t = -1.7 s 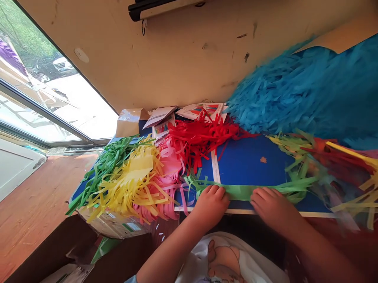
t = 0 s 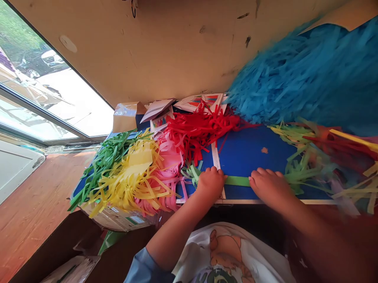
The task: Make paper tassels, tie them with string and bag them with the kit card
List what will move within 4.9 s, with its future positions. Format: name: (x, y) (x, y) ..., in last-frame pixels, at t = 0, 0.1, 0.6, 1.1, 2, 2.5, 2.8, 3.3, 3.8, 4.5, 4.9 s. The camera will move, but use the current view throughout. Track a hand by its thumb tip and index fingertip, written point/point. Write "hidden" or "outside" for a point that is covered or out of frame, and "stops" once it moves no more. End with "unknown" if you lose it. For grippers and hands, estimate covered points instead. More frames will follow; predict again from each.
light green fringed paper tassel: (237, 181) (237, 181) (238, 180) (246, 180) (242, 181) (240, 173) (238, 170) (235, 168) (236, 174) (239, 181) (239, 180)
left hand: (225, 177)/(218, 176) (225, 177)/(218, 176) (213, 173)/(215, 172) (260, 213)/(247, 179) (234, 197)/(219, 172) (232, 179)/(230, 179) (231, 179)/(231, 179) (229, 175)/(229, 175) (221, 179)/(221, 180) (229, 177)/(224, 179) (226, 179)/(223, 181)
right hand: (252, 177)/(255, 182) (252, 177)/(255, 182) (258, 175)/(256, 177) (256, 175)/(256, 176) (253, 196)/(259, 174) (246, 177)/(243, 179) (245, 174)/(242, 178) (239, 171)/(240, 175) (253, 176)/(251, 183) stops

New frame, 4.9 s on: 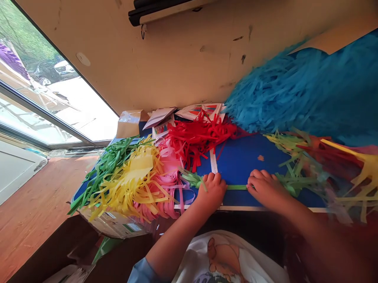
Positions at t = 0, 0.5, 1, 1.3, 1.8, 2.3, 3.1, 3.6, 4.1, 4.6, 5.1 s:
light green fringed paper tassel: (237, 187) (239, 185) (244, 178) (245, 179) (241, 180) (242, 185) (238, 183) (237, 183) (237, 185) stops
left hand: (224, 185)/(221, 188) (221, 183)/(220, 183) (218, 182)/(219, 180) (222, 182)/(219, 174) (262, 221)/(246, 181) (237, 196)/(236, 190) (231, 184)/(229, 184) (221, 184)/(220, 185) (221, 186)/(220, 187) (216, 186)/(215, 186) (219, 183)/(206, 182)
right hand: (249, 184)/(251, 189) (259, 178)/(260, 179) (235, 205)/(243, 178) (240, 202)/(246, 179) (243, 204)/(240, 182) (252, 187)/(247, 185) (246, 180)/(247, 185) (253, 179)/(254, 183) (253, 180)/(255, 185) (254, 180)/(263, 185) (244, 175)/(252, 166)

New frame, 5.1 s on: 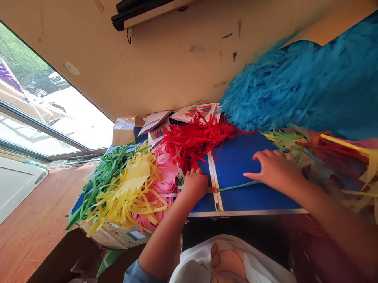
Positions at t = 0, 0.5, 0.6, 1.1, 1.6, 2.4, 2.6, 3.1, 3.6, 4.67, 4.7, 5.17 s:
left hand: (219, 186)/(205, 185) (219, 186)/(205, 184) (220, 186)/(205, 184) (220, 186)/(205, 185) (214, 188)/(209, 183) (226, 188)/(224, 189) (229, 190)/(226, 189) (235, 191)/(232, 191) (235, 191)/(232, 190) (221, 193)/(220, 194) (220, 193)/(220, 194) (213, 193)/(211, 193)
right hand: (244, 176)/(252, 166) (213, 213)/(216, 191) (215, 212)/(218, 190) (237, 208)/(238, 185) (254, 185)/(248, 185) (253, 179)/(255, 182) (247, 183)/(247, 185) (245, 187)/(246, 191) (244, 186)/(245, 189) (250, 184)/(252, 190) (250, 184)/(252, 190) (247, 183)/(257, 185)

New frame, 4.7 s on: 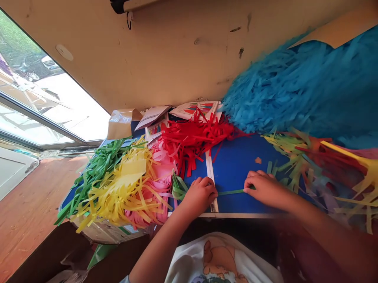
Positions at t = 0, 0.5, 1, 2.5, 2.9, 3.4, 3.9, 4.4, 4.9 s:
light green fringed paper tassel: (231, 192) (227, 191) (226, 191) (224, 190) (226, 191) (223, 192) (222, 192) (216, 192) (217, 192)
left hand: (216, 195)/(215, 196) (208, 194)/(206, 195) (205, 195)/(203, 195) (218, 193)/(216, 194) (207, 193)/(205, 195) (200, 193)/(199, 196) (201, 192)/(190, 186) stops
right hand: (246, 187)/(248, 194) (243, 186)/(253, 189) (248, 185)/(253, 182) (230, 189)/(231, 194) (245, 185)/(246, 190) (249, 187)/(250, 194) (244, 184)/(249, 176) (195, 224)/(200, 195) (223, 208)/(226, 186)

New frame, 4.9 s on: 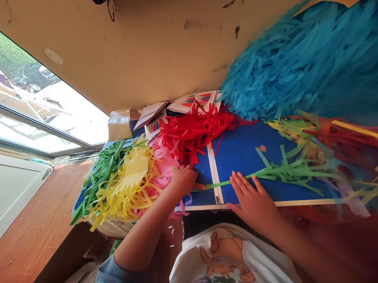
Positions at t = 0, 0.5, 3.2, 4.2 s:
light green fringed paper tassel: (221, 184) (232, 181) (215, 220) (226, 213)
left hand: (206, 185)/(194, 182) (220, 187)/(223, 178) (238, 223)/(243, 222) (235, 220)/(236, 210)
right hand: (228, 199)/(230, 177) (246, 180)/(240, 174) unknown

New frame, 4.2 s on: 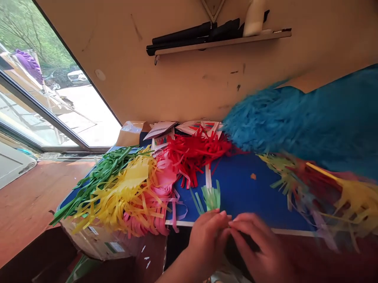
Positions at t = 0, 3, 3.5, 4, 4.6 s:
light green fringed paper tassel: (220, 220) hidden hidden (184, 238) (211, 189)
thin string: hidden hidden (251, 158) (247, 160) (229, 157)
right hand: (236, 227)/(232, 227) (247, 161)/(245, 161) (251, 159)/(249, 157) (247, 159)/(247, 158) (230, 157)/(227, 159)

